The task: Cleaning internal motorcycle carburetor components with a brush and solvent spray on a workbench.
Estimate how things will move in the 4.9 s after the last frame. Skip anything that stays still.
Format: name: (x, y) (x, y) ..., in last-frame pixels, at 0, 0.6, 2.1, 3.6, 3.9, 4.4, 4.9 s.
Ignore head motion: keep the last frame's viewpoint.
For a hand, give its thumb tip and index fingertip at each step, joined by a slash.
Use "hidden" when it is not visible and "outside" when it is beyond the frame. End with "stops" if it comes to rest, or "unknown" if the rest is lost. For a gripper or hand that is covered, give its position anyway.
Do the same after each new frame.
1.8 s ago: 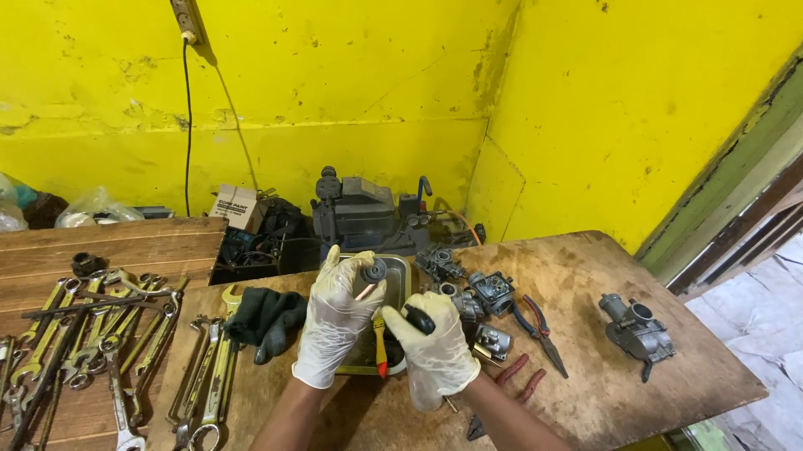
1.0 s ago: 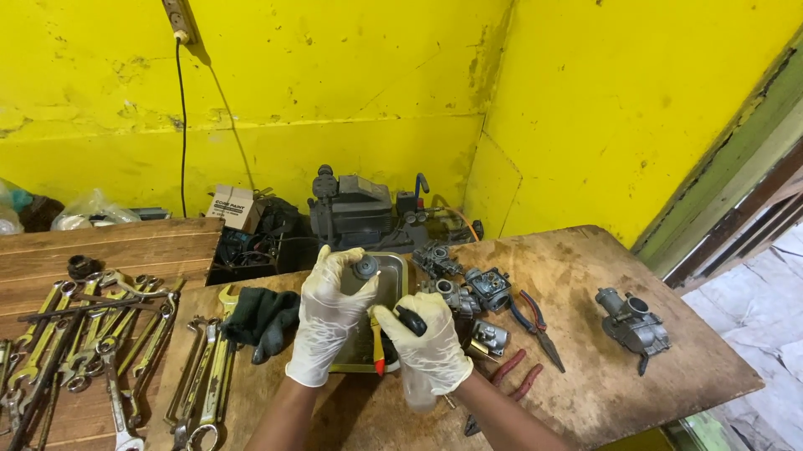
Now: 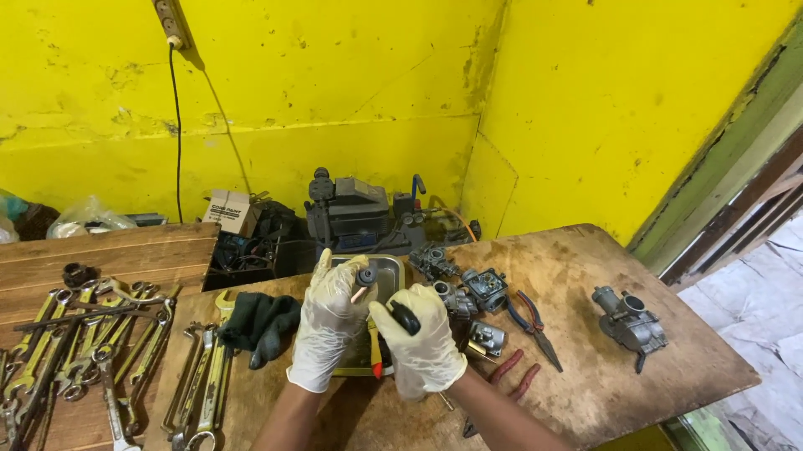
clear spray bottle with black trigger: (408, 355) (407, 366) (408, 366) (408, 366) (408, 366) (402, 362) (423, 374)
round gray carburetor cap: (365, 276) (368, 272) (455, 299) (493, 319) stops
left hand: (374, 283)/(365, 267) (377, 282)/(363, 264) (376, 281)/(359, 255) (351, 305)/(343, 296) (360, 320)/(346, 310) (363, 328)/(345, 323) (361, 325)/(346, 318)
right hand: (373, 306)/(402, 330) (373, 368)/(385, 296) (458, 295)/(454, 280) (443, 353)/(439, 316) (404, 364)/(403, 314) (378, 373)/(379, 318) (402, 350)/(401, 341)

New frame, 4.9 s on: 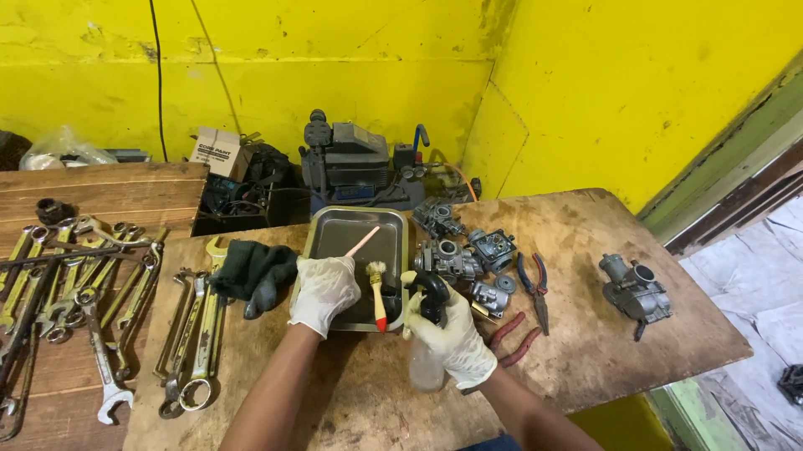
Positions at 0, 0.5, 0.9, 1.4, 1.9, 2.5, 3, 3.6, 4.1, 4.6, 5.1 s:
clear spray bottle with black trigger: (428, 336) (426, 338) (425, 343) (424, 352) (427, 352) (435, 323) (441, 337) (444, 344) (422, 336) (417, 338) (417, 341)
left hand: (362, 282)/(346, 273) (363, 269)/(351, 256) (372, 272)/(379, 261) (381, 262)/(385, 247) (388, 259)/(386, 241) (389, 264)/(391, 246) (378, 268)/(386, 250) (386, 268)/(387, 252) (385, 261)/(388, 238) (376, 254)/(383, 233) (378, 253)/(384, 235)
right hand: (408, 312)/(408, 302) (396, 306)/(394, 302) (380, 313)/(383, 306) (394, 325)/(390, 323) (400, 323)/(395, 323) (409, 277)/(402, 281) (401, 291)/(396, 286) (406, 311)/(401, 315) (401, 302)/(395, 271) (399, 331)/(408, 284) (473, 292)/(442, 266)

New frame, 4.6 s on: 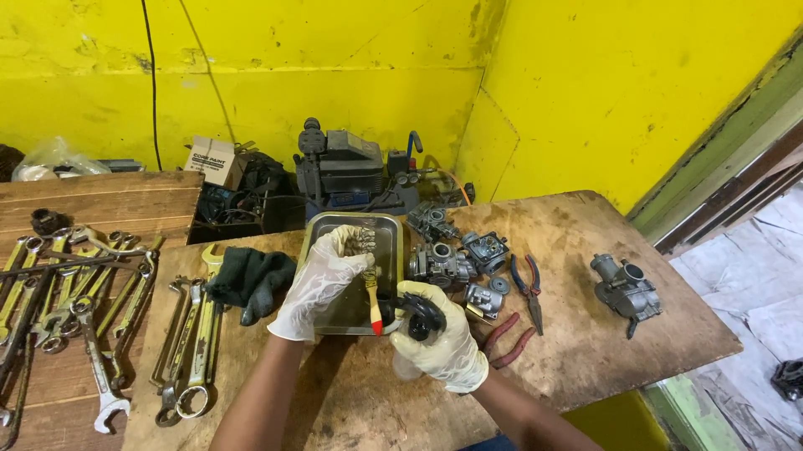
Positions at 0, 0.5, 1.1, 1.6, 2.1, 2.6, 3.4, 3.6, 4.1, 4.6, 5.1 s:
metal coil spring: (365, 239) (365, 239) (398, 270) (434, 301) (434, 301) hidden hidden hidden hidden hidden hidden
left hand: (372, 257)/(378, 236) (373, 256)/(379, 238) (397, 285)/(406, 270) (381, 272)/(386, 245) (379, 274)/(385, 248) stops
right hand: (395, 331)/(403, 285) (466, 291)/(436, 267) (402, 274)/(404, 268) (461, 328)/(456, 328) (444, 343)/(449, 346) (460, 333)/(463, 335) (472, 250)/(479, 250) (468, 241)/(475, 238) (443, 223)/(444, 208) (446, 227)/(449, 207) (477, 228)/(478, 206)

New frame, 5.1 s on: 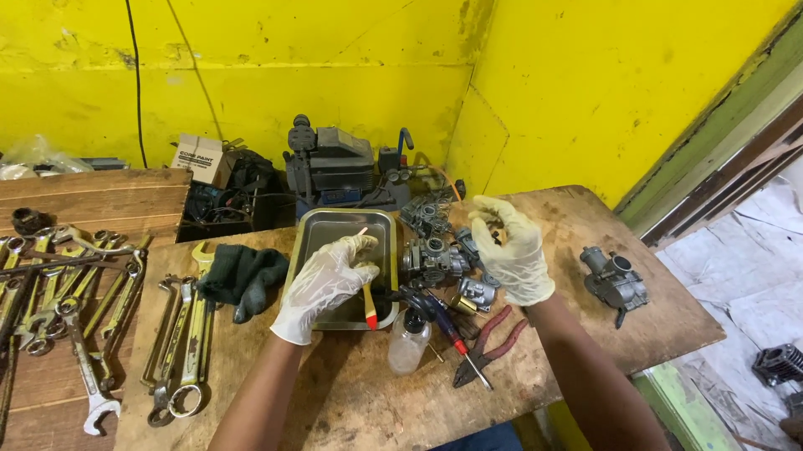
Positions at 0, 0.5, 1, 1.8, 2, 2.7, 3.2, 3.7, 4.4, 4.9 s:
pink toothbrush: (361, 233) (361, 233) (361, 233) (361, 233) (361, 233) (361, 233) (361, 233) (337, 249) (339, 245) (341, 241)
yellow paintbrush with red tip: (369, 299) (369, 299) (369, 293) (353, 270) (344, 263) (349, 261) (333, 282) hidden hidden (352, 251)
left hand: (376, 271)/(379, 248) (344, 253)/(348, 245) (360, 278)/(348, 282) (339, 273)/(337, 275) (342, 260)/(329, 270) (335, 275)/(350, 268) (326, 267)/(330, 253) (330, 275)/(329, 267) stops
right hand: (471, 222)/(471, 200) (448, 310)/(428, 271) (427, 360)/(416, 286) (412, 330)/(410, 306) (413, 330)/(413, 316) (452, 304)/(415, 282) (422, 239)/(404, 236) (339, 248)/(340, 247) (347, 242)/(351, 245) (352, 248)/(359, 247)

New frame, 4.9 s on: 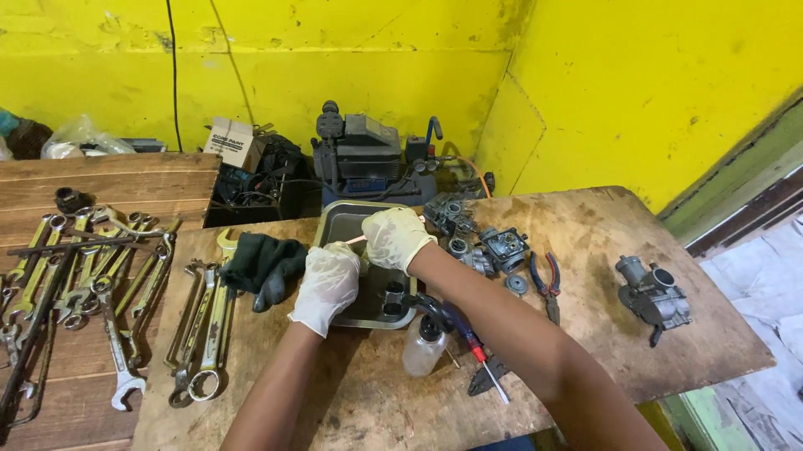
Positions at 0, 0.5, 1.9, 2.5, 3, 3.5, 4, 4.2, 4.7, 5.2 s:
pink toothbrush: (355, 241) (360, 231) (364, 247) (364, 244) (368, 227) (396, 240) (401, 247) (401, 251) stops
left hand: (352, 268)/(348, 261) (358, 272)/(352, 265) (357, 265)/(347, 262) (363, 261)/(352, 261) (362, 258)/(349, 260) (373, 239)/(378, 250) (373, 230)/(373, 243) (387, 230)/(390, 245) (378, 232)/(383, 245) (385, 239)/(392, 224)
right hand: (370, 243)/(377, 242) (376, 239)/(385, 238) (388, 254)/(393, 255) (389, 253)/(391, 255) (393, 241)/(386, 240) (417, 253)/(408, 254) (418, 266)/(404, 251) (423, 272)/(405, 256) (422, 268)/(407, 255) (417, 272)/(406, 259)

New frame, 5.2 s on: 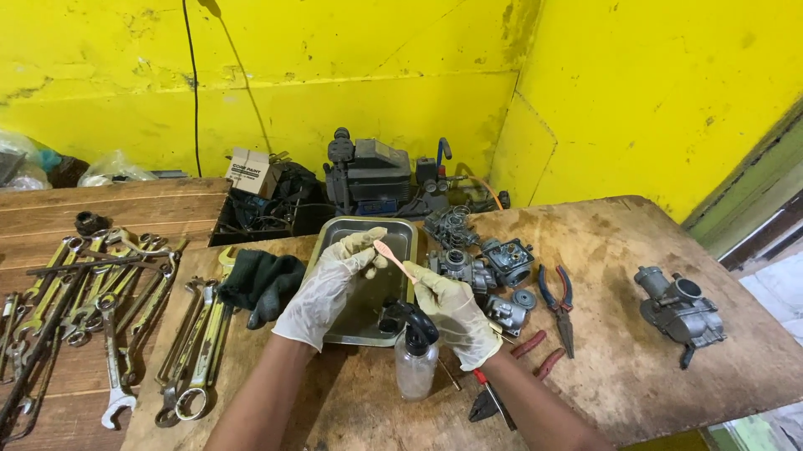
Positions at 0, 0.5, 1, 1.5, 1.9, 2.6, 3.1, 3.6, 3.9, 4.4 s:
left hand: (378, 249)/(386, 234) (380, 245)/(385, 241) (378, 246)/(381, 238) (386, 253)/(388, 245) (393, 262)/(398, 252) (373, 248)/(377, 243) (368, 240)/(369, 239) (391, 240)/(377, 257) (387, 237)/(388, 245) (372, 236)/(374, 255)

